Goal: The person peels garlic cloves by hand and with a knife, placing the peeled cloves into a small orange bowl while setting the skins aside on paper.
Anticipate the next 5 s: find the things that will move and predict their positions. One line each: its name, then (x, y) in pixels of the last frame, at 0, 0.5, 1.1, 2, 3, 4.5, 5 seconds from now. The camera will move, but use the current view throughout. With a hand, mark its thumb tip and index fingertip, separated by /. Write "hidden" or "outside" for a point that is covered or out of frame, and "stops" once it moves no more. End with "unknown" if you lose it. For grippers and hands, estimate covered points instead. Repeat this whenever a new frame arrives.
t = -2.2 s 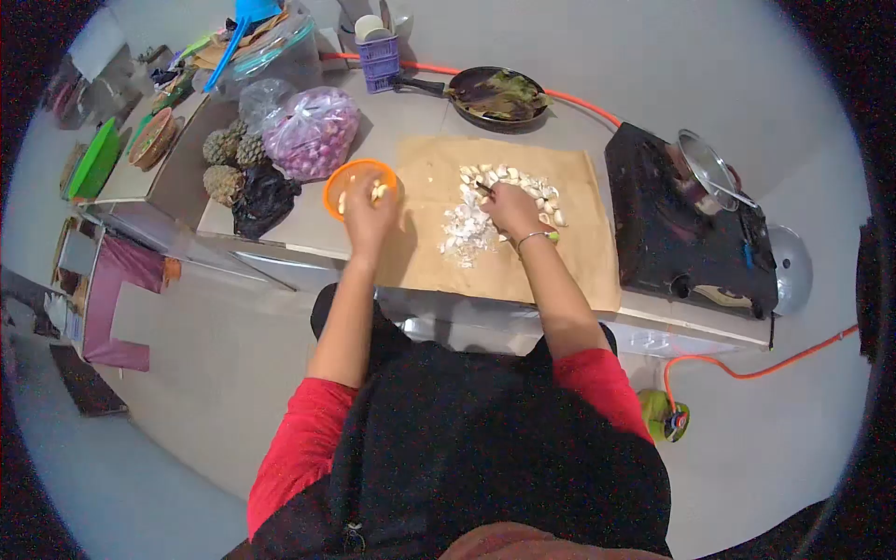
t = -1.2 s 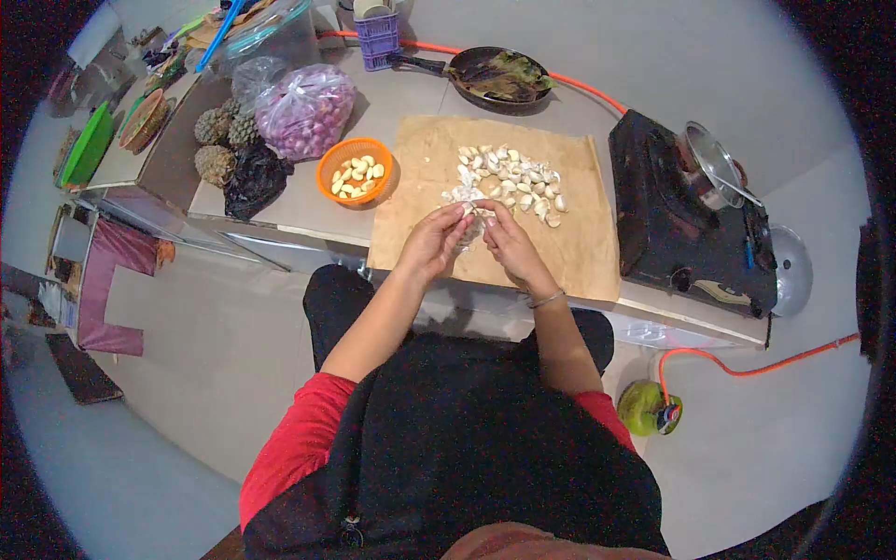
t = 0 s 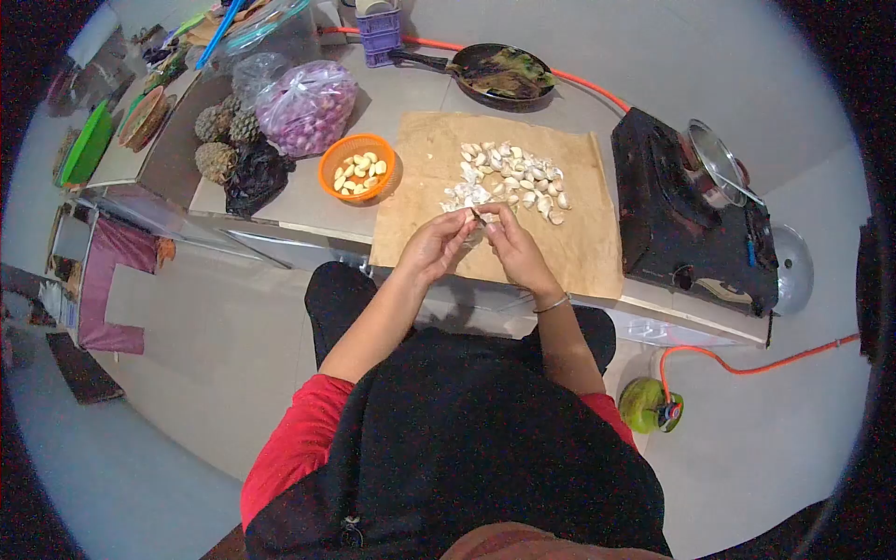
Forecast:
small paring knife: (480, 217) (478, 219) (482, 213) (500, 206) hidden (481, 211) (487, 208)
right hand: (490, 227)/(483, 213) (488, 224)/(482, 217) (494, 218)/(495, 216) (505, 213)/(497, 203) (477, 230)/(469, 218) (492, 219)/(483, 207) (496, 216)/(486, 208)

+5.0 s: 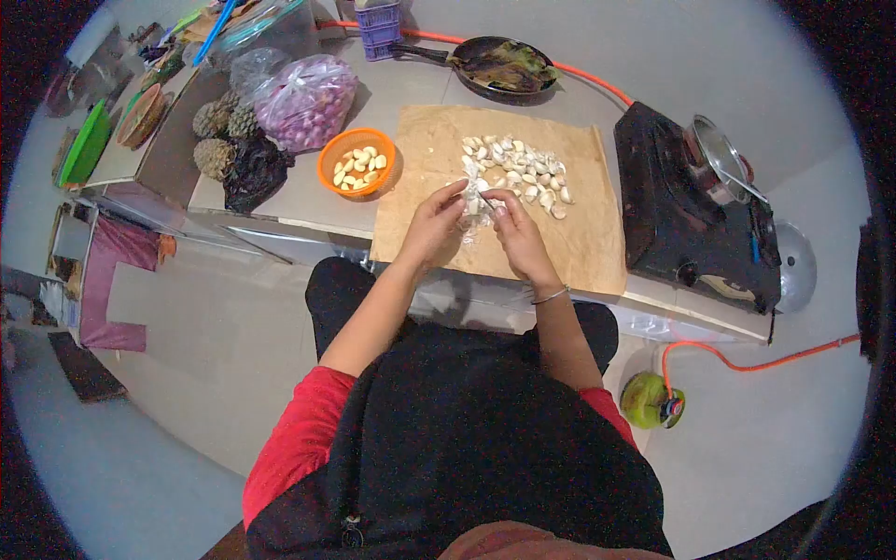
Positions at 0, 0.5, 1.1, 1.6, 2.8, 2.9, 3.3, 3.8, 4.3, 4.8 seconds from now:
small paring knife: (489, 203) (491, 203) (495, 202) (483, 217) (479, 220) (484, 219) (488, 209) (494, 205) (500, 202) (467, 223)
garlic clove: (469, 196) (479, 210) (475, 212) (469, 207) (464, 209) (466, 210) (471, 215) (462, 213) (460, 214) (453, 208)
left hand: (465, 202)/(470, 189) (478, 216)/(482, 209) (469, 213)/(473, 207) (466, 214)/(465, 203) (461, 215)/(463, 203) (462, 215)/(464, 204) (465, 218)/(468, 209) (467, 222)/(462, 206) (455, 216)/(458, 204) (445, 210)/(451, 204)
right hand: (498, 211)/(488, 202) (499, 210)/(485, 199) (505, 210)/(497, 199) (491, 214)/(477, 208) (488, 221)/(473, 213) (492, 220)/(478, 211) (495, 213)/(486, 204) (487, 219)/(472, 210) (508, 207)/(501, 196) (475, 224)/(466, 210)

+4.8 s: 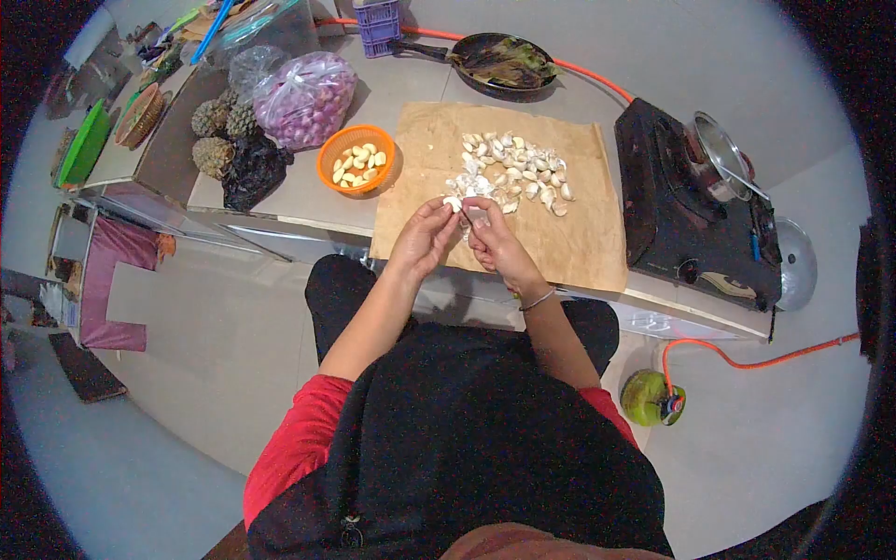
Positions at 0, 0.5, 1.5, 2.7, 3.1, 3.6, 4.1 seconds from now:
right hand: (476, 220)/(467, 206) (498, 205)/(487, 198) (486, 216)/(472, 205) stops

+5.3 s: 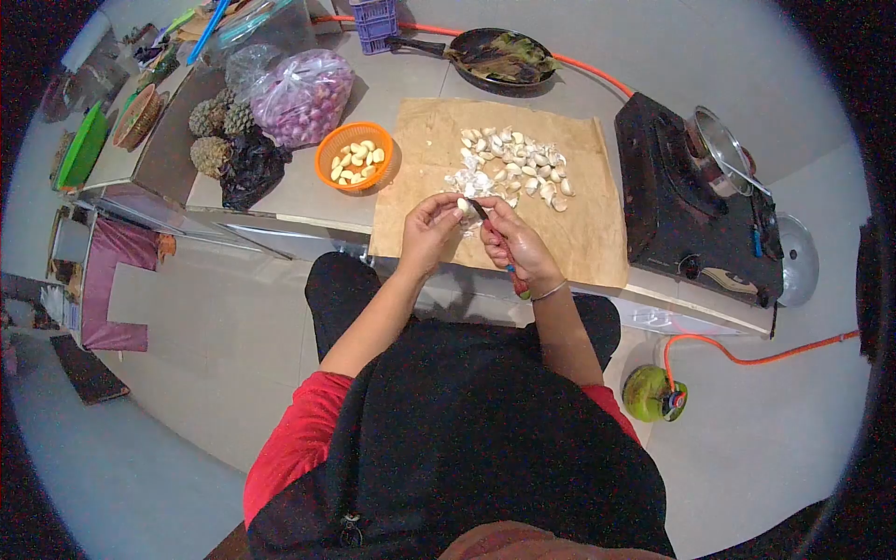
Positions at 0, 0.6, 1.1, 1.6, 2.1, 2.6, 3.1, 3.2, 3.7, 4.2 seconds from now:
left hand: (461, 213)/(461, 198) (458, 213)/(460, 198) (458, 213)/(460, 198) (460, 214)/(460, 197) (453, 206)/(450, 196) (450, 207)/(447, 205) (451, 205)/(449, 200) (450, 206)/(449, 200) (445, 205)/(448, 205) (453, 209)/(452, 204)

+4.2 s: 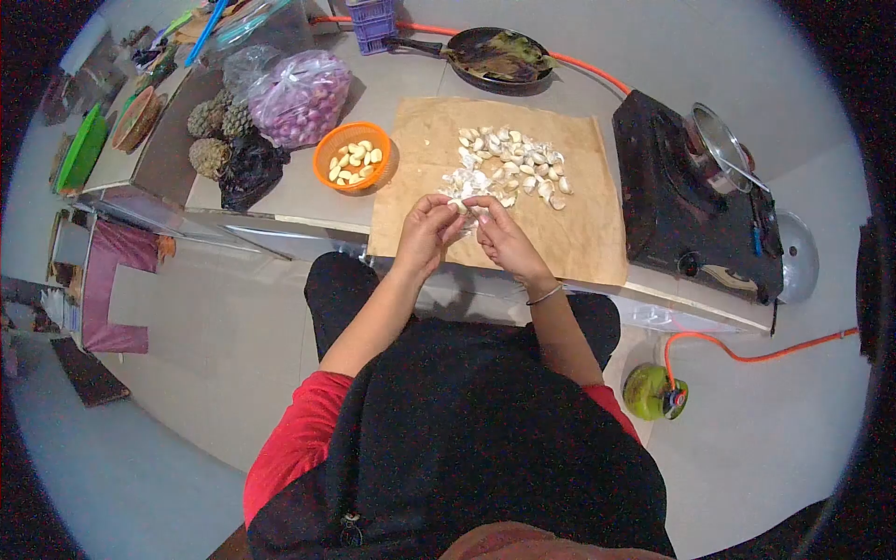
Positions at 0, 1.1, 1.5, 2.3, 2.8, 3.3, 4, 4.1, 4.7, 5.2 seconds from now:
small paring knife: (472, 214) (506, 204) (534, 171) (491, 185) (483, 194) (473, 205) (474, 207) (475, 206) (476, 200) (501, 172)
garlic clove: (456, 206) (438, 201) (368, 151) hidden hidden hidden hidden hidden hidden hidden
garlic clove: hidden hidden hidden (470, 188) (466, 195) (459, 200) (458, 202) (467, 208) stops
left hand: (451, 208)/(450, 203) (441, 202)/(447, 187) (380, 148)/(373, 127) (458, 188)/(467, 182) (458, 197)/(470, 201) (460, 200)/(469, 209) (464, 202)/(471, 210) (470, 207)/(477, 215) (462, 205)/(474, 213) (448, 202)/(465, 203)
right hand: (481, 217)/(465, 206) (501, 219)/(509, 212) (531, 184)/(541, 186) (493, 191)/(502, 174) (481, 208)/(471, 193) (483, 215)/(471, 201) (479, 216)/(475, 208) (481, 215)/(479, 214) (486, 206)/(485, 211) (507, 182)/(511, 178)

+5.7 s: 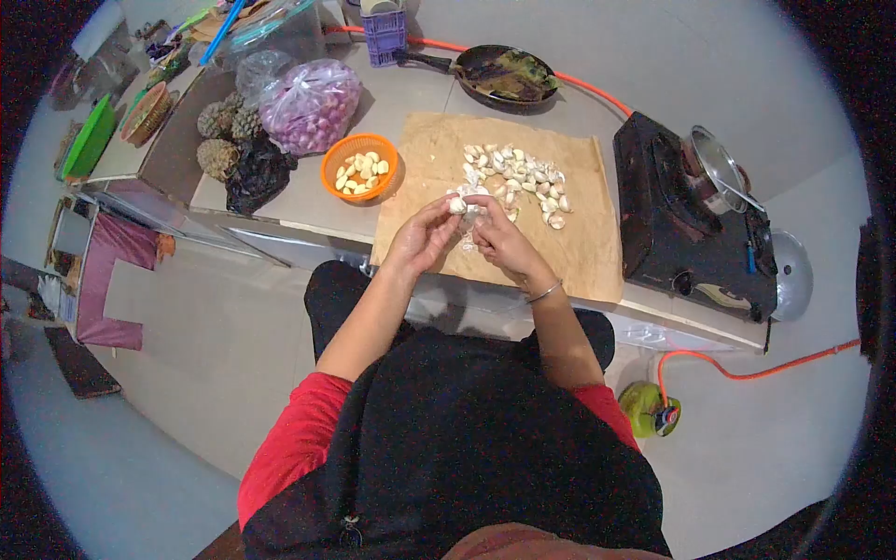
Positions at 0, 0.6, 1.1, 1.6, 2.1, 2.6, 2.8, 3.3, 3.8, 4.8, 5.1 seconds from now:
small paring knife: (492, 201) (476, 217) (499, 203) (495, 206) (492, 209) (467, 215) (468, 215) (493, 205) (477, 216) (470, 221) (472, 221)
garlic clove: (458, 206) (462, 212) (467, 222) (461, 216) (465, 216) (458, 211) stops
left hand: (444, 205)/(454, 198) (448, 207)/(460, 203) (455, 215)/(471, 211) (449, 218)/(460, 203) (456, 220)/(463, 205) (454, 218)/(457, 205) (454, 219)/(458, 206) (457, 219)/(463, 207) (466, 225)/(466, 216) (457, 218)/(454, 210) (456, 220)/(453, 209)
right hand: (477, 218)/(468, 205) (487, 220)/(469, 212) (505, 211)/(501, 202) (481, 229)/(467, 216) (499, 214)/(496, 204) (476, 225)/(471, 213) (479, 225)/(473, 214) (499, 214)/(500, 206) (484, 219)/(472, 213) stops

